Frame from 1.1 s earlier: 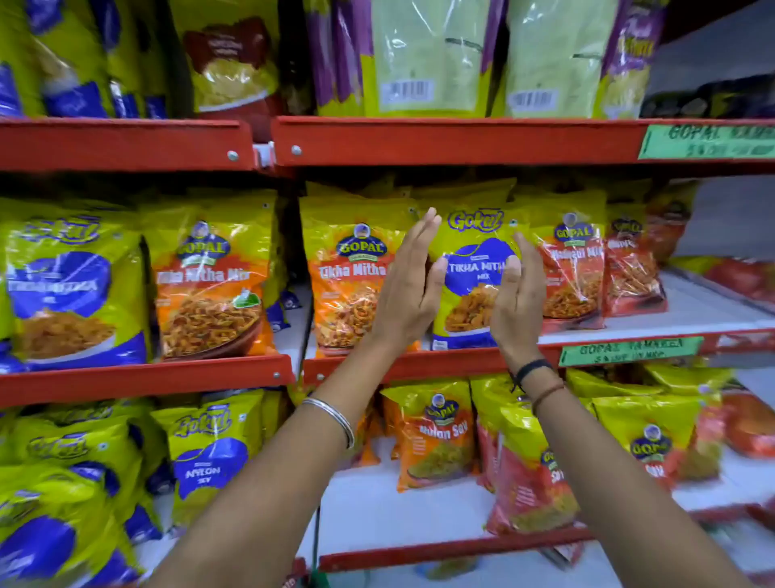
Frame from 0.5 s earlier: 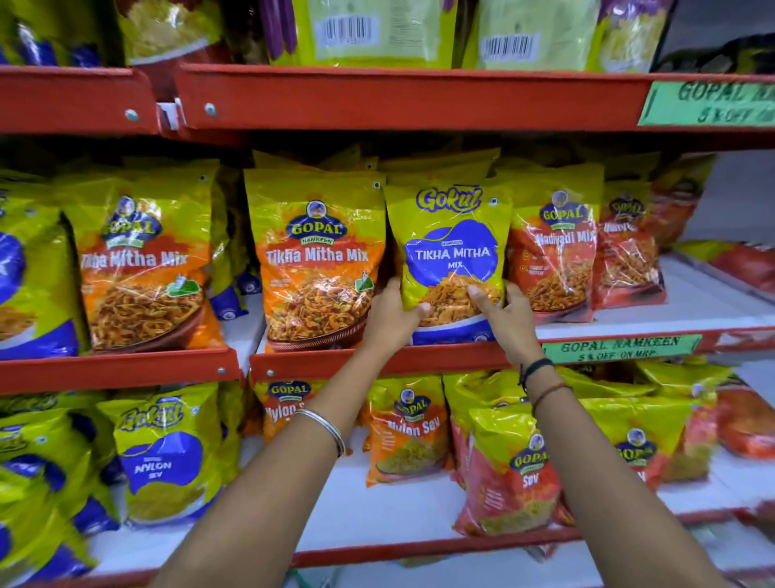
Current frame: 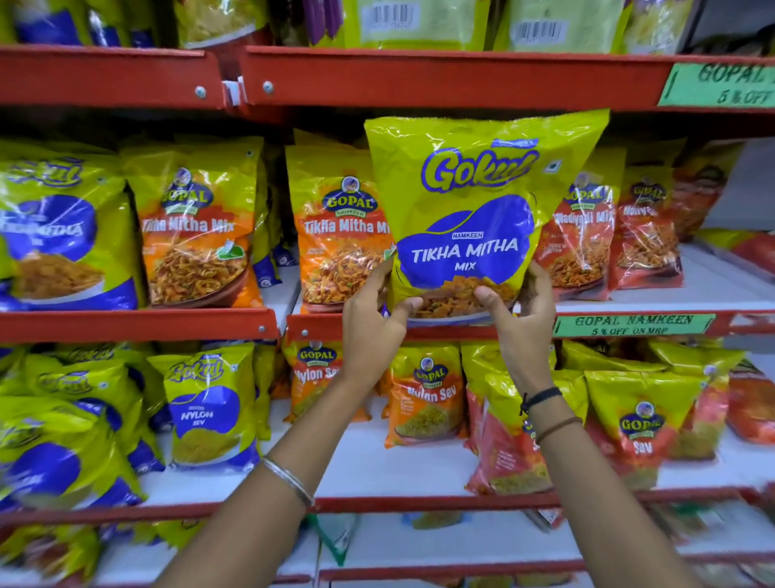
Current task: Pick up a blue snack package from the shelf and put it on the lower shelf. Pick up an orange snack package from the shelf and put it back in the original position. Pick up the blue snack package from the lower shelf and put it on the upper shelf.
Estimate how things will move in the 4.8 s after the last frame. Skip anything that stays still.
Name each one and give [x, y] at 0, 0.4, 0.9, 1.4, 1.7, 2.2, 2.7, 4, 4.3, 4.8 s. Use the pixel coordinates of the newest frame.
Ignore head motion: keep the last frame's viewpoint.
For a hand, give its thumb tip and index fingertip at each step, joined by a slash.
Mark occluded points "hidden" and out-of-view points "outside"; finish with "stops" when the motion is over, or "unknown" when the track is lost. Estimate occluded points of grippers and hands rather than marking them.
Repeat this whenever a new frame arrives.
yellow and blue Gokul Tikha Mitha packet: [466, 230] [361, 381] [325, 413] [317, 419] stops
yellow and orange Gopal Tikha Mitha packet: [194, 227] [194, 227] [194, 227] [194, 227] [194, 227] [188, 228] [272, 241] [480, 226] [471, 233] [474, 234]
left hand: [419, 296]/[403, 258] [328, 438]/[317, 401] [295, 458]/[290, 427] [254, 412]/[255, 400] [167, 288]/[151, 273] [168, 277]/[161, 259] [236, 300]/[227, 280] [469, 270]/[437, 242] [437, 285]/[422, 251] [334, 414]/[326, 397]
right hand: [477, 287]/[509, 262] [378, 426]/[402, 391] [331, 447]/[355, 424] [326, 407]/[338, 395] [266, 290]/[272, 276] [195, 278]/[239, 260] [300, 308]/[317, 278] [505, 282]/[517, 257] [500, 274]/[521, 255] [376, 412]/[381, 398]

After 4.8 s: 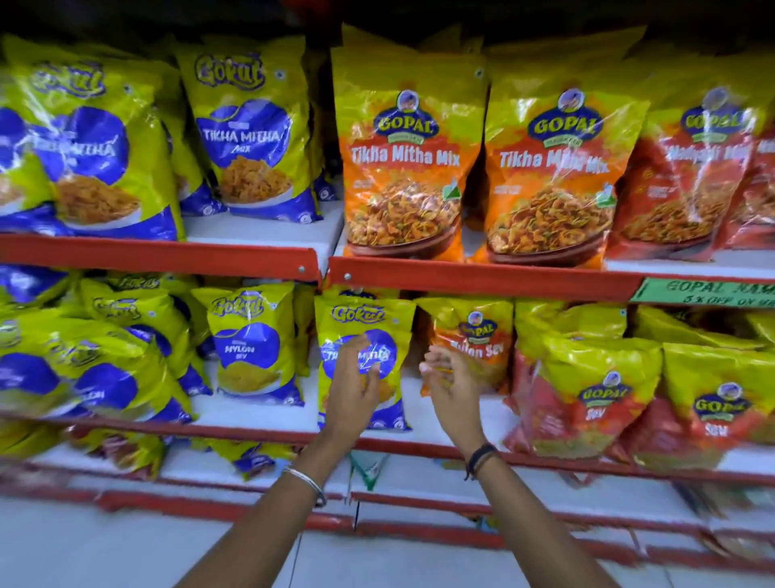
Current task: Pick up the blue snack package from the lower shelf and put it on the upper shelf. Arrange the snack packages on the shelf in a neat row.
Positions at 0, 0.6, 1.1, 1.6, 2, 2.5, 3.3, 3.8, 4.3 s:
yellow and blue Gokul Tikha Mitha packet: [362, 360] [364, 367] [320, 322] [298, 289] [237, 140] [247, 158] [257, 164] [245, 153] [241, 160]
left hand: [378, 362]/[369, 343] [334, 403]/[325, 384] [275, 373]/[264, 340] [244, 339]/[237, 306] [187, 207]/[164, 171] [191, 159]/[191, 151] [170, 100]/[177, 108] [235, 177]/[227, 134] [387, 188]/[387, 137]
right hand: [421, 364]/[428, 350] [380, 413]/[388, 392] [332, 391]/[354, 362] [319, 359]/[346, 326] [271, 221]/[298, 186] [272, 178]/[297, 173] [311, 89]/[317, 103] [262, 170]/[273, 132] [410, 180]/[429, 140]

